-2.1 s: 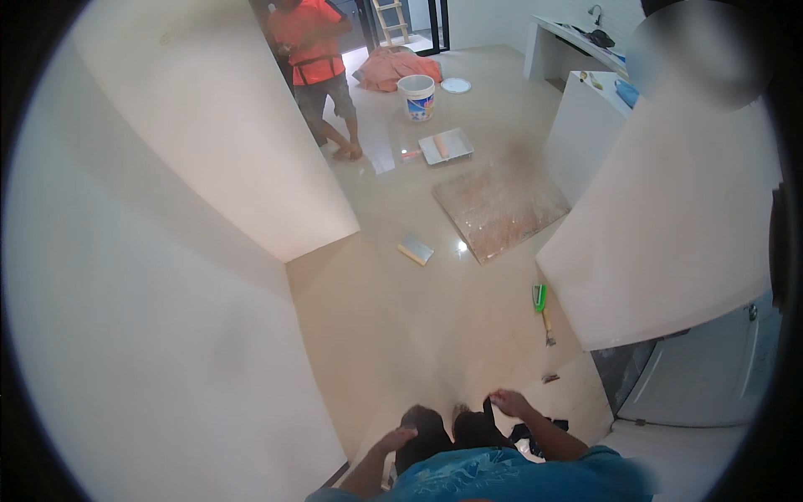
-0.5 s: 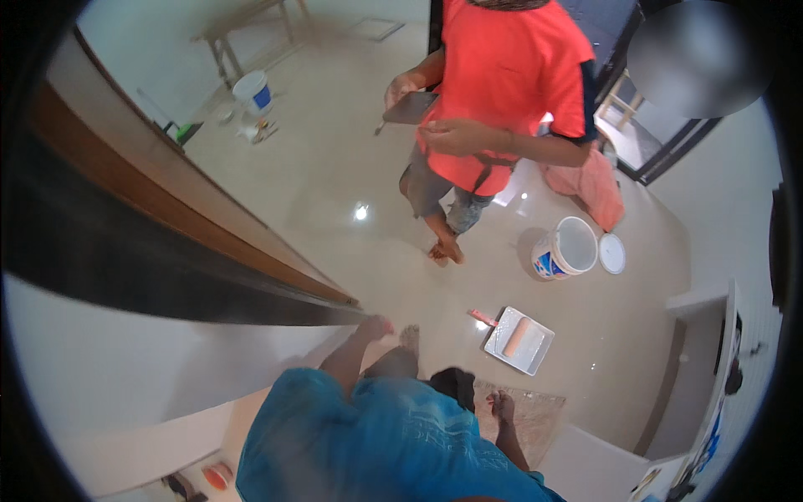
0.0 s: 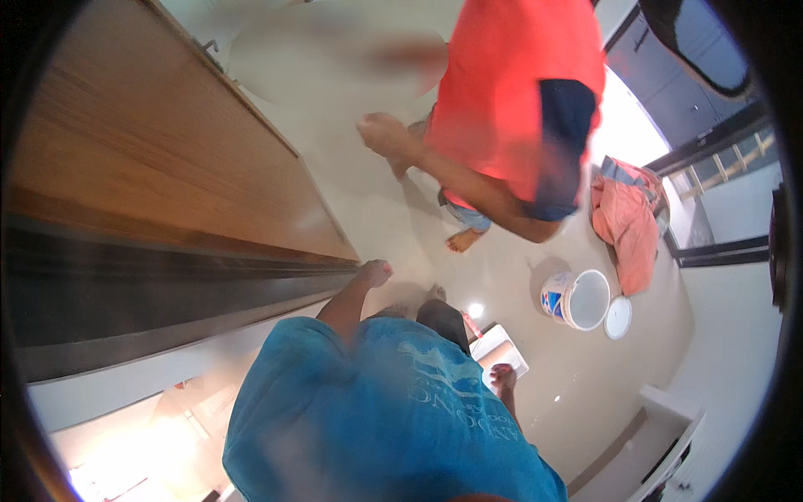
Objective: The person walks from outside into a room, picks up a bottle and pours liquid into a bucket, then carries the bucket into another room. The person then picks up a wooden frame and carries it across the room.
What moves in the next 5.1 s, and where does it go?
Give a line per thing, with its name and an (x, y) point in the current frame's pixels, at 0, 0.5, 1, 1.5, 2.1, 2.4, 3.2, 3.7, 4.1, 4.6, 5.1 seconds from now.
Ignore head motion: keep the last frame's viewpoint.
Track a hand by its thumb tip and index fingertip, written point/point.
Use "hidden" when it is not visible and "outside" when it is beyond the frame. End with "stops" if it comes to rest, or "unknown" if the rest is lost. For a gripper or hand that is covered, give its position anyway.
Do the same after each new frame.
left hand: (391, 272)/(386, 275) (373, 254)/(371, 252) (349, 188)/(346, 190) (345, 123)/(343, 129) (324, 79)/(323, 83) (306, 51)/(306, 57) (341, 6)/(340, 11) outside outside outside outside
right hand: (496, 368)/(495, 366) (512, 242)/(513, 242) (476, 168)/(476, 172) (459, 87)/(460, 89) (424, 31)/(427, 33) (423, 33)/(424, 35) outside outside outside outside outside

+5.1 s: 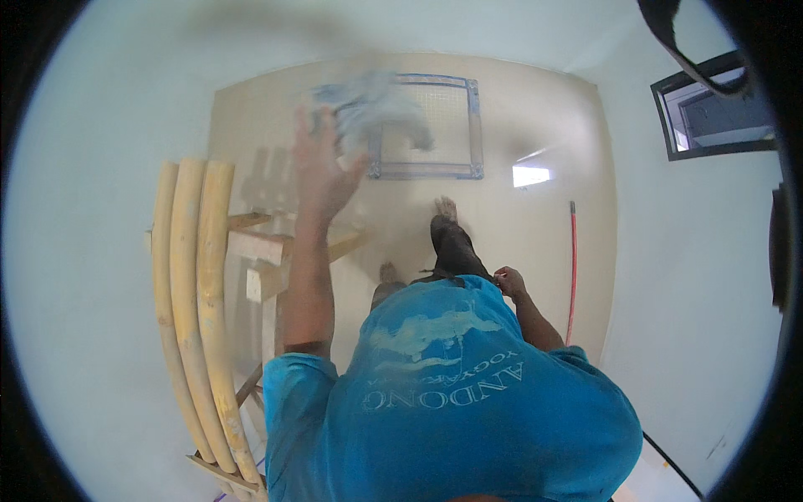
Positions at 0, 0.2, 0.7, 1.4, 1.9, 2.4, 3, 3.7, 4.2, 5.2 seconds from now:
wooden trestle with bamboo pole top: (191, 333) (191, 333) (191, 333) (191, 333) (191, 333) (191, 333) (191, 333) (239, 377) (243, 382) (227, 382)
grey cloth rag: (370, 107) (428, 120) stops
left hand: (358, 152)/(325, 115) (400, 186)/(392, 172) (370, 282)/(367, 282) (352, 342)/(351, 343) (617, 496)/(621, 498) (418, 348)/(433, 361) (670, 297)/(671, 305) (303, 248)/(270, 224) (287, 236)/(244, 222) (239, 224)/(215, 217)
right hand: (494, 276)/(495, 276) (514, 247)/(514, 247) (526, 126)/(522, 121) (184, 119)/(184, 120) (176, 185)/(174, 189) (189, 190)/(179, 198) (191, 193)/(183, 204) (166, 188)/(190, 204) (170, 204)/(204, 209) (154, 211)/(182, 223)

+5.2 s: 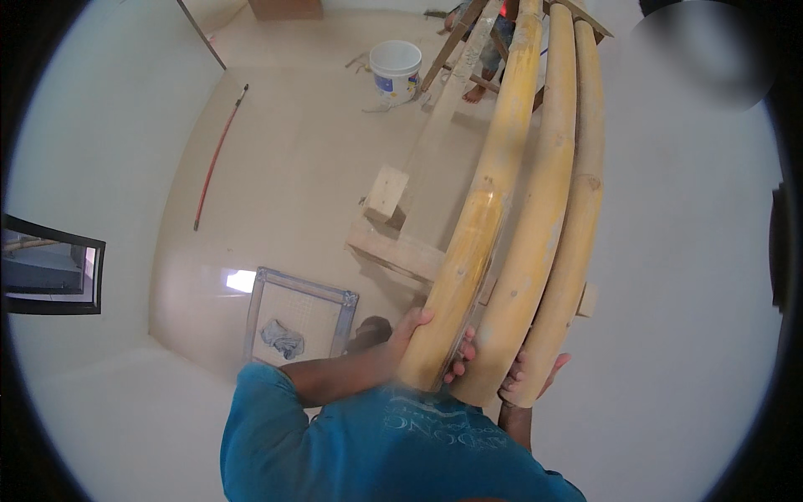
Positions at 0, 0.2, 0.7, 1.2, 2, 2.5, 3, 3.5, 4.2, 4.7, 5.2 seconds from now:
wooden trestle with bamboo pole top: (552, 144) (565, 149) (569, 137) (529, 147) (555, 87) (729, 145) (675, 175) (645, 269) (709, 362) (695, 273) (773, 246)
left hand: (426, 308)/(467, 327) (417, 326)/(471, 356) (417, 365)/(492, 387) (323, 422)/(441, 442) (303, 435)/(418, 429) (300, 456)/(418, 428) (278, 434)/(385, 410) outside outside outside outside
right hand: (569, 359)/(530, 333) (591, 383)/(549, 357) (623, 381)/(579, 358) (596, 378)/(544, 394) (613, 334)/(570, 353) (608, 327)/(560, 342) (580, 345)/(522, 348) (599, 493)/(557, 498) outside (613, 494)/(567, 495) (612, 468)/(555, 477)

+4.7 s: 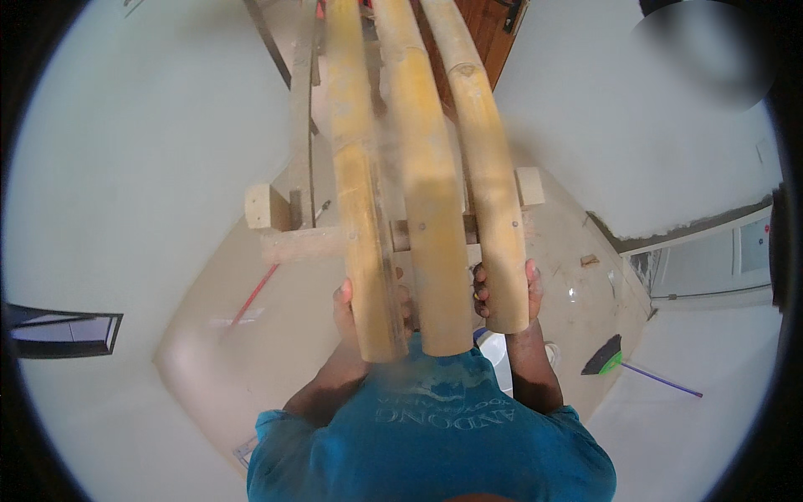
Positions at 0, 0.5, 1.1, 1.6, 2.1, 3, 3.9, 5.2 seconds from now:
wooden trestle with bamboo pole top: (414, 90) (390, 76) (381, 65) (372, 69) (372, 77) (343, 113) (340, 115) (335, 133)
left hand: (338, 280)/(393, 269) (331, 272)/(385, 255) (334, 258)/(386, 240) (332, 267)/(386, 249) (325, 264)/(376, 245) (301, 304)/(341, 284) (316, 289)/(356, 272) (307, 276)/(347, 255)
right hand: (535, 261)/(488, 251) (514, 231)/(469, 230) (517, 210)/(473, 207) (515, 217)/(472, 215) (502, 216)/(459, 216) (461, 261)/(421, 272) (474, 239)/(433, 244) (463, 224)/(421, 228)

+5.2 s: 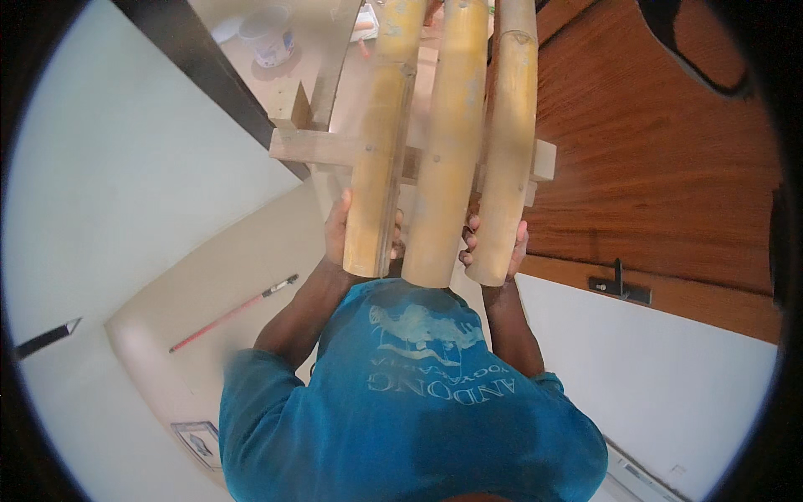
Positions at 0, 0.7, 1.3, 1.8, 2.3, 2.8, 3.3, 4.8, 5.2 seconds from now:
wooden trestle with bamboo pole top: (460, 56) (480, 57) (521, 63) (491, 98) (522, 119) (532, 127) (660, 224) (731, 250) (728, 251)
left hand: (336, 190)/(392, 189) (320, 195)/(342, 180) (282, 188)/(302, 178) (266, 158)/(286, 148) (245, 166)/(263, 153) (298, 122)/(305, 110) (441, 152)/(457, 174) (635, 217)/(624, 246) (641, 225)/(630, 253)
right hand: (527, 224)/(486, 204) (484, 222)/(439, 228) (430, 264)/(399, 256) (386, 280)/(375, 252) (330, 347)/(330, 307) (313, 306)/(345, 253) (461, 312)/(468, 291) (624, 308)/(610, 299) (635, 307)/(621, 299)

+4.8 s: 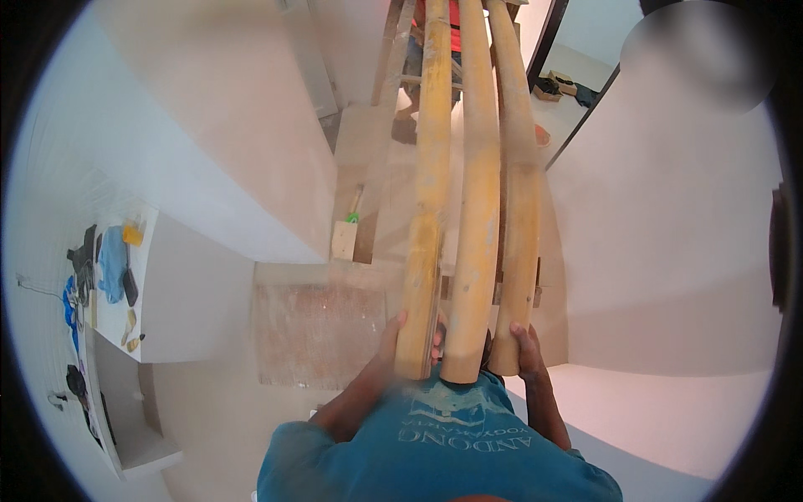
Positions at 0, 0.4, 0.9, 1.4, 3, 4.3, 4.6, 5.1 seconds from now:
wooden trestle with bamboo pole top: (481, 144) (493, 98) (490, 97) (457, 77) (466, 133) (310, 186) stops
left hand: (398, 311)/(436, 317) (415, 287)/(453, 291) (438, 278)/(472, 281) (462, 246)/(494, 248) (490, 220)/(512, 224) (396, 367)/(395, 384) (375, 391)/(381, 398) (316, 445)/(323, 442)
right hand: (514, 325)/(502, 320) (527, 287)/(515, 283) (538, 265)/(526, 266) (549, 225)/(536, 236) (535, 192)/(531, 197) (360, 201)/(349, 199) (306, 318)/(302, 313) (301, 386)/(316, 376)

